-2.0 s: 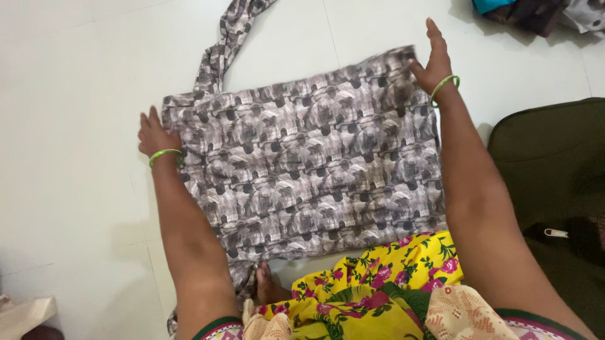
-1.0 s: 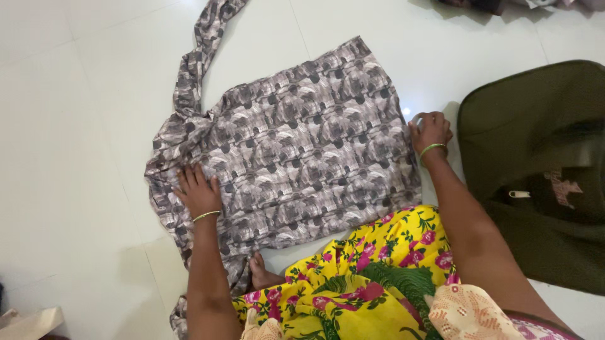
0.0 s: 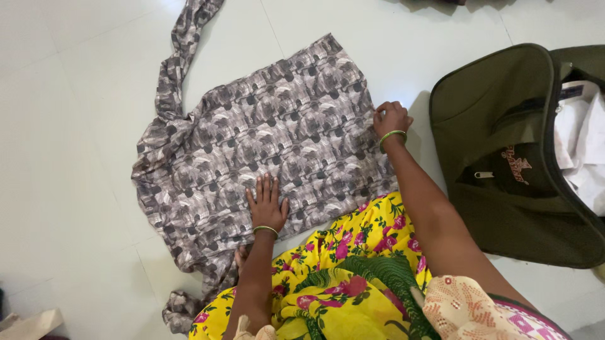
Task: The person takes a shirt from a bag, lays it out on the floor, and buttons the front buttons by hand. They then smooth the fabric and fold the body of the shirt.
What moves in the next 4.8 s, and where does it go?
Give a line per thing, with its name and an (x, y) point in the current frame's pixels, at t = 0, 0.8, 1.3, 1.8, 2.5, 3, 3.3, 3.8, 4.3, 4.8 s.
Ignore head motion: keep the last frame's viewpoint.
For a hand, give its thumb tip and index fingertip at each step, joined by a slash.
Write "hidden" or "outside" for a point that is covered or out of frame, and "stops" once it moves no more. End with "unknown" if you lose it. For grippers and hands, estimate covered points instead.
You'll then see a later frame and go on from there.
right hand: (377, 115)/(378, 113) (339, 139)/(332, 121) (366, 126)/(370, 108) (322, 115)/(326, 96) (321, 98)/(324, 81) (332, 57)/(328, 59) (327, 36)/(317, 18) (303, 165)/(292, 142) (357, 110)/(365, 84) (357, 151)/(356, 124)

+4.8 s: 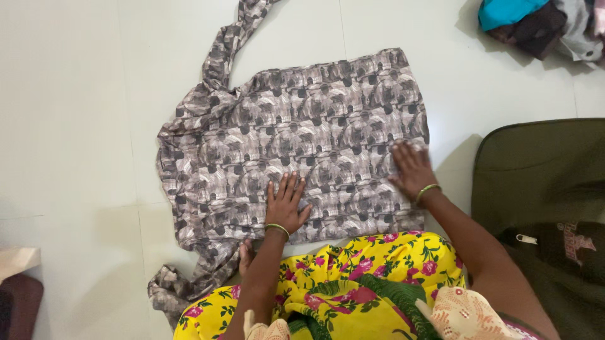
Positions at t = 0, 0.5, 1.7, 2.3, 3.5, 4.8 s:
left hand: (309, 206)/(302, 179) (309, 204)/(299, 177) (197, 226)/(178, 223) (212, 237)/(192, 226) (240, 205)/(245, 182) (260, 218)/(263, 204)
right hand: (387, 174)/(394, 146) (376, 194)/(369, 164) (393, 202)/(379, 181) (382, 201)/(375, 181) (381, 208)/(379, 199) (377, 191)/(373, 171)

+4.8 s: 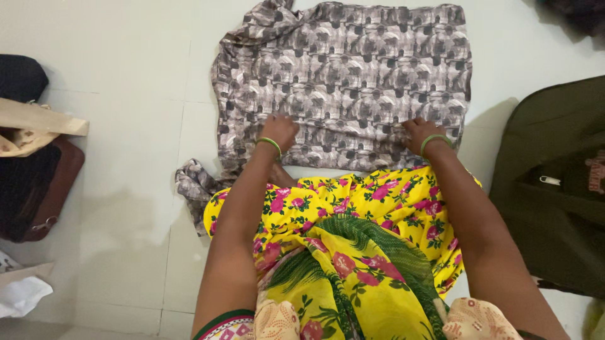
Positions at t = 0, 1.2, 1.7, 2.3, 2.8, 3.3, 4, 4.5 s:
left hand: (290, 143)/(294, 132) (295, 159)/(292, 157) (259, 133)/(262, 117) (243, 120)/(231, 109) (236, 112)/(216, 112) (235, 107)/(227, 106) (229, 104)/(224, 96) (228, 108)/(219, 87)

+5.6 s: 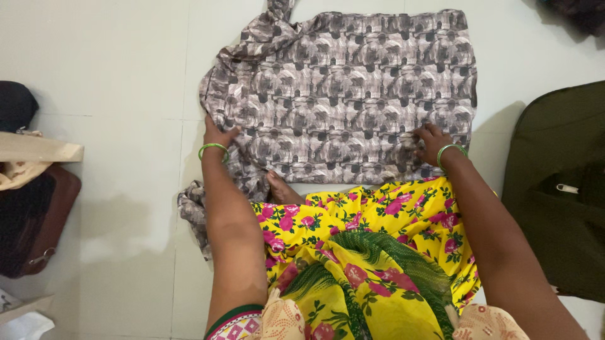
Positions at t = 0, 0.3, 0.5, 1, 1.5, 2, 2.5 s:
left hand: (238, 131)/(207, 115) (232, 142)/(207, 117) (213, 143)/(196, 132) (271, 142)/(274, 124) (261, 134)/(264, 117) (297, 162)/(297, 156) (320, 173)/(326, 162)
right hand: (416, 154)/(415, 130) (414, 154)/(411, 129) (418, 155)/(417, 132) (407, 161)/(400, 136) (426, 142)/(425, 127) (413, 148)/(417, 144) (376, 164)/(370, 152)

